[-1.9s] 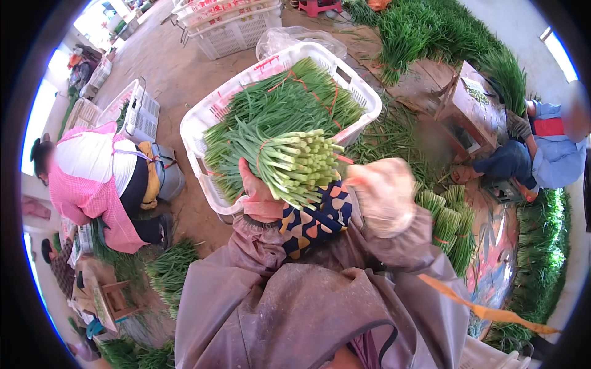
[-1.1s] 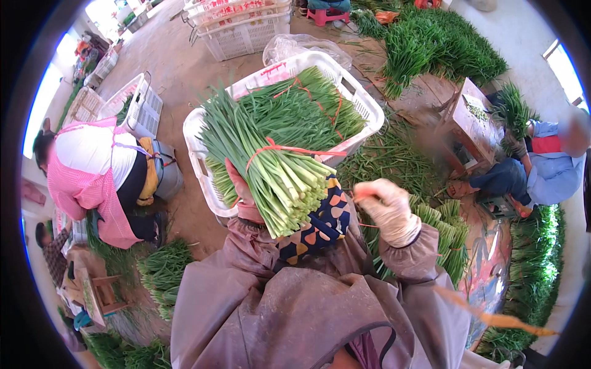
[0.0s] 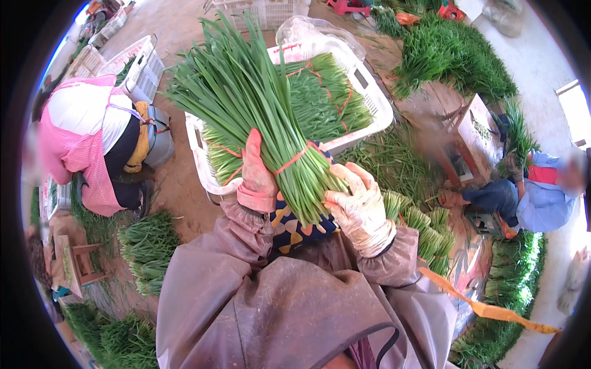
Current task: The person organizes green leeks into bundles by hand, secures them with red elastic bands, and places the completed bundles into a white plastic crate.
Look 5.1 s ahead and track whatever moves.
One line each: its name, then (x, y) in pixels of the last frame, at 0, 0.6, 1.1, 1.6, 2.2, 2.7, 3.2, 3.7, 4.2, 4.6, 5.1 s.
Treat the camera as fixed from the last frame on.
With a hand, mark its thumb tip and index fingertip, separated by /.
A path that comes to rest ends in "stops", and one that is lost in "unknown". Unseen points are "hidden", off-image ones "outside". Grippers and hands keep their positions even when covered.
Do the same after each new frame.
leek bundle tied with red band: (266, 129) (323, 120) (328, 110) (338, 115) (298, 126) (270, 140) (297, 148) (305, 114) (257, 123) (266, 117) (232, 75)
left hand: (251, 132)/(275, 121) (302, 149)/(304, 133) (326, 140)/(319, 118) (336, 146)/(327, 122) (277, 107)/(289, 104) (256, 131)/(276, 122) (267, 127)/(310, 125) (305, 151)/(305, 130) (257, 136)/(263, 121) (260, 125)/(265, 105) (218, 85)/(218, 60)
right hand: (330, 205)/(329, 196) (338, 126)/(344, 114) (334, 122)/(353, 99) (411, 75)/(434, 43) (458, 106)/(453, 95) (321, 169)/(337, 115) (388, 179)/(385, 125) (323, 132)/(327, 87) (278, 167)/(282, 99) (259, 135)/(244, 65) (382, 52)/(379, 57)

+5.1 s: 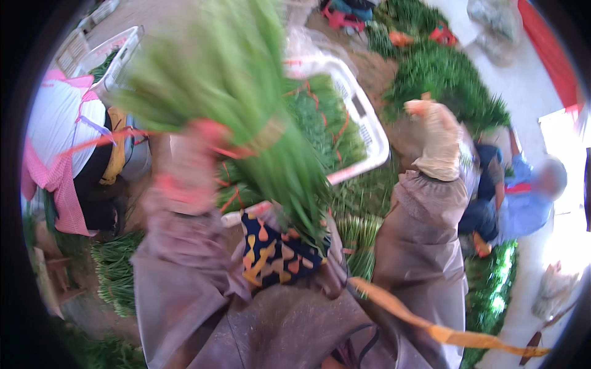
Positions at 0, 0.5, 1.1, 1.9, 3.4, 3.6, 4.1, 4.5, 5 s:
leek bundle tied with red band: (245, 115) (284, 245) (290, 256) (295, 257) (287, 230) (295, 227) (301, 233) (300, 227) (294, 231)
navy cloth with orange and yellow pattern: (277, 254) (310, 246) (383, 215) (311, 213) (342, 228) (336, 249) (366, 276) stops
left hand: (230, 131)/(225, 89) (285, 223)/(291, 212) (296, 246)/(299, 229) (303, 263)/(297, 229) (301, 242)/(298, 189) (312, 239)/(297, 181) (315, 247)/(295, 191) (307, 247)/(293, 194) (304, 252)/(290, 192)
right hand: (407, 107)/(400, 109) (308, 199)/(311, 186) (342, 248)/(351, 230) (322, 227)/(319, 222) (349, 251)/(350, 238) (309, 288)/(297, 273) outside (310, 229)/(321, 230) (393, 198)/(398, 192)

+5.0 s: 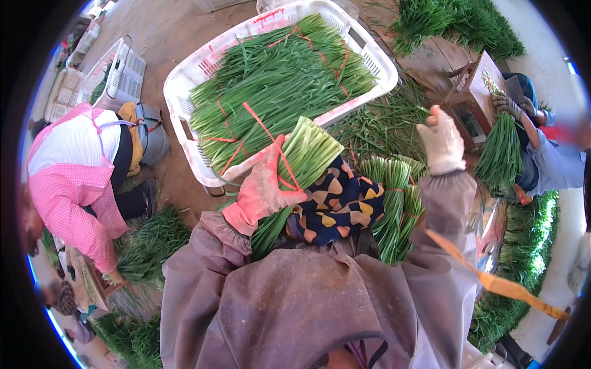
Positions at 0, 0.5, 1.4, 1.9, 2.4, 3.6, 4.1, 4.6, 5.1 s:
leek bundle tied with red band: (291, 175) (291, 173) (293, 176) (275, 185) (284, 188) (287, 186) (277, 202) (275, 204) (271, 207)
navy cloth with orange and yellow pattern: (334, 205) (334, 205) (334, 205) (334, 205) (334, 205) (334, 205) (436, 134) (422, 206) (354, 164)
left hand: (306, 197)/(280, 133) (312, 197)/(285, 135) (305, 202)/(280, 142) (301, 205)/(303, 152) (302, 209)/(291, 155) (303, 208)/(290, 156) (298, 205)/(305, 174) (297, 217)/(302, 175) (304, 215)/(307, 172)
right hand: (406, 126)/(411, 119) (298, 186)/(306, 170) (355, 160)/(355, 154) (363, 168)/(377, 136) (351, 173)/(357, 165) (376, 183)/(383, 164) (429, 147)/(439, 131) (427, 184)/(427, 182) (379, 197)/(377, 186)

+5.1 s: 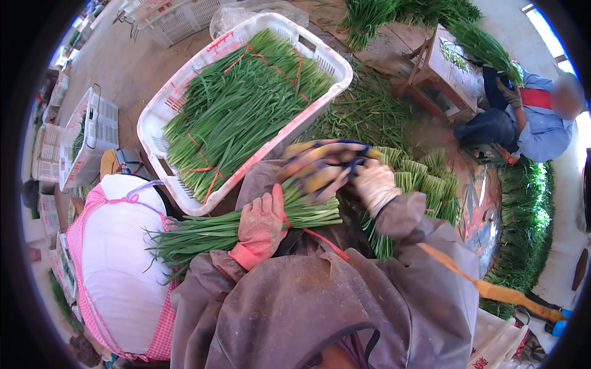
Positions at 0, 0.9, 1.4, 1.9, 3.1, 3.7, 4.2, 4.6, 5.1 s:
leek bundle tied with red band: (254, 223) (260, 203) (256, 200) (197, 55) (201, 101) (212, 89) (216, 106) (222, 100) (222, 100)
navy cloth with orange and yellow pattern: (325, 166) (265, 193) stops
left hand: (288, 225)/(281, 183) (286, 197)/(292, 173) (281, 212)/(278, 167) (274, 111)/(213, 34) (195, 130)/(188, 124) (199, 135)/(185, 116) (198, 134)/(185, 121) (199, 126)/(191, 105) (259, 190)/(263, 188)
right hand: (357, 193)/(353, 183) (360, 156)/(356, 134) (382, 165)/(382, 162) (284, 138)/(270, 72) (194, 125)/(186, 119) (183, 139)/(175, 119) (229, 97)/(224, 79) (354, 118)/(355, 95) (400, 224)/(413, 214)

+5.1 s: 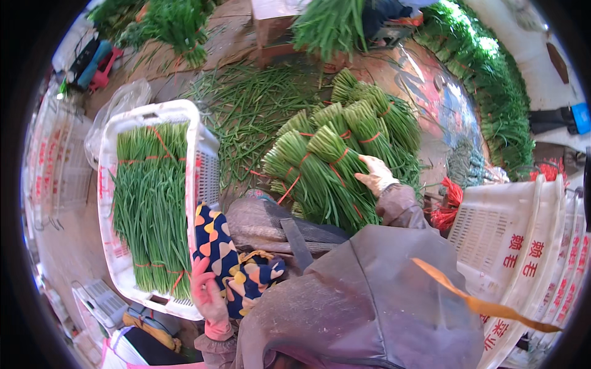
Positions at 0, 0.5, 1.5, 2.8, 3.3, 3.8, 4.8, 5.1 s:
leek bundle tied with red band: (346, 171) (357, 175) (355, 150) (169, 283) (186, 263) stops
left hand: (209, 279)/(210, 275) (256, 273)/(244, 246) (273, 265)/(252, 248) (181, 310)/(189, 259) (184, 288)/(202, 246) (179, 288)/(191, 242) (185, 260)/(192, 234) (185, 264)/(194, 232)
right hand: (357, 176)/(362, 155) (323, 171)/(339, 147) (360, 142)/(383, 118) (221, 276)/(223, 262) (262, 294)/(270, 278) (285, 148)/(276, 136) (231, 278)/(207, 281) (246, 277)/(236, 286)

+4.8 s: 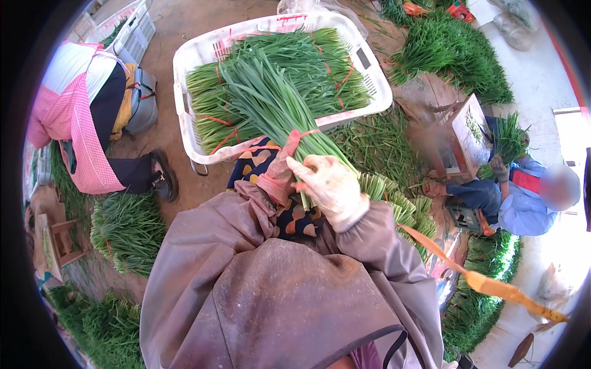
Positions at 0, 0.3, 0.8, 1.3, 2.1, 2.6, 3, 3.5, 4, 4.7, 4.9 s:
leek bundle tied with red band: (286, 125) (284, 127) (288, 123) (287, 125) (290, 126) (294, 123) (287, 128) (290, 129) (284, 126) (279, 99) (280, 120)
left hand: (292, 131)/(319, 134) (287, 132)/(320, 135) (289, 130)/(321, 132) (287, 128)/(317, 129) (298, 133)/(322, 135) (302, 134)/(326, 136) (286, 127)/(318, 128) (284, 127)/(316, 126) (286, 133)/(321, 133) (262, 137)/(310, 119) (259, 122)/(304, 123)
right hand: (307, 185)/(298, 163) (330, 201)/(318, 194) (313, 185)/(297, 166) (492, 236)/(497, 223) (341, 205)/(337, 200) (314, 165)/(315, 160) (339, 213)/(341, 210) (464, 168)/(468, 157) (317, 162)/(318, 155) (317, 188)/(325, 139) (304, 193)/(320, 143)

